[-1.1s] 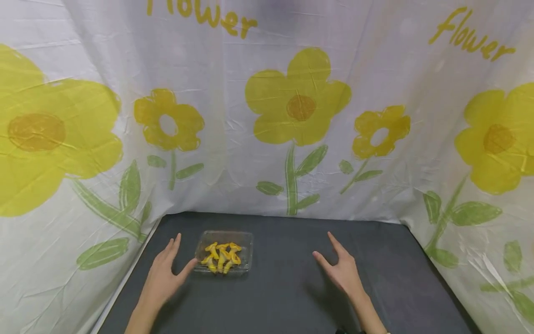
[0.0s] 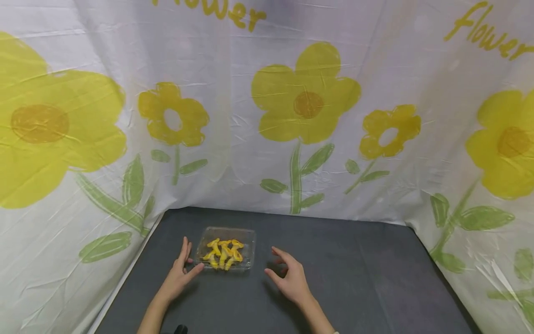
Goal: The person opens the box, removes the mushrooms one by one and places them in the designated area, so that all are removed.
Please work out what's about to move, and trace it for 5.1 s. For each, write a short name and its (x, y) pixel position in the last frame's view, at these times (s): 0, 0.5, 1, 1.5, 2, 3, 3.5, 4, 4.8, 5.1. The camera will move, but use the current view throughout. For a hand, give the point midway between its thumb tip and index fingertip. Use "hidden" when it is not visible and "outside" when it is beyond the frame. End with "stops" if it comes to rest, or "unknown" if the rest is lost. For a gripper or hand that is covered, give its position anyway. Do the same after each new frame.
left hand: (190, 248) (196, 250) (202, 249) stops
right hand: (264, 257) (252, 261) (247, 266) stops

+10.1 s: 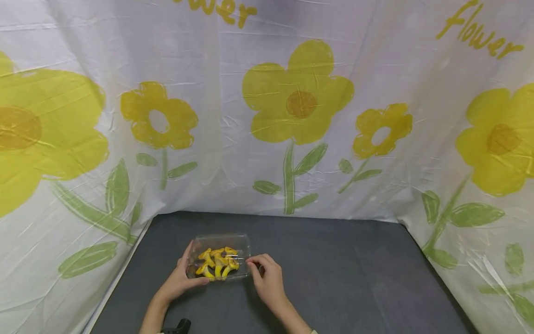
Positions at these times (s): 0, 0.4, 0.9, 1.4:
right hand: (243, 261) (243, 254) (243, 248) (245, 234)

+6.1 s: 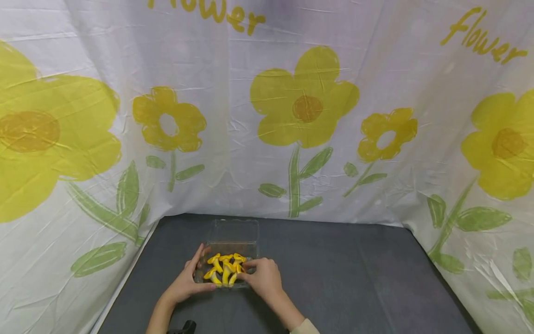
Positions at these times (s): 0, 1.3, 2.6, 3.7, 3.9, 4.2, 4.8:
yellow mushroom: (235, 275) (237, 273) (243, 263) (269, 254) (273, 253) (277, 250) (279, 245)
right hand: (234, 270) (234, 270) (241, 258) (267, 250) (271, 249) (274, 246) (277, 240)

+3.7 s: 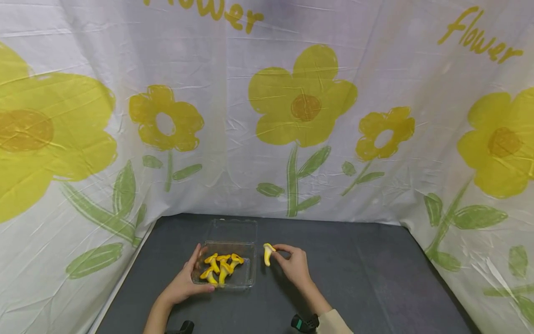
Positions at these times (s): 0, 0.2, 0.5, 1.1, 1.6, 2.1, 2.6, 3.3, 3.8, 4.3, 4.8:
yellow mushroom: (268, 253) (271, 253) (275, 250) (278, 244) (277, 242) (278, 242) (277, 242) (269, 243) (269, 244) (274, 244) (275, 242)
right hand: (266, 249) (269, 249) (273, 246) (275, 239) (275, 238) (276, 239) (276, 239) (276, 240) (264, 238) (268, 238) (273, 238)

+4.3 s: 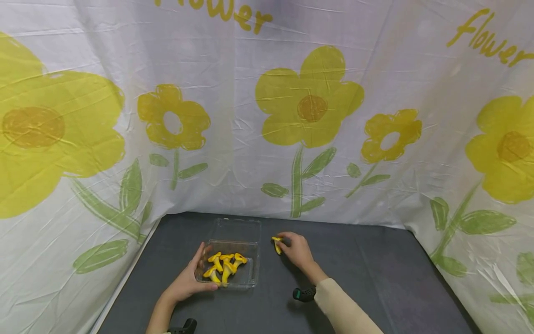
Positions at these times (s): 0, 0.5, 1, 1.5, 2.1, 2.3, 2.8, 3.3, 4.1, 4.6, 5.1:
right hand: (271, 239) (276, 238) (276, 239) (275, 238) (275, 239) (275, 239) (277, 237) (264, 235) (244, 241) (236, 244) (231, 254)

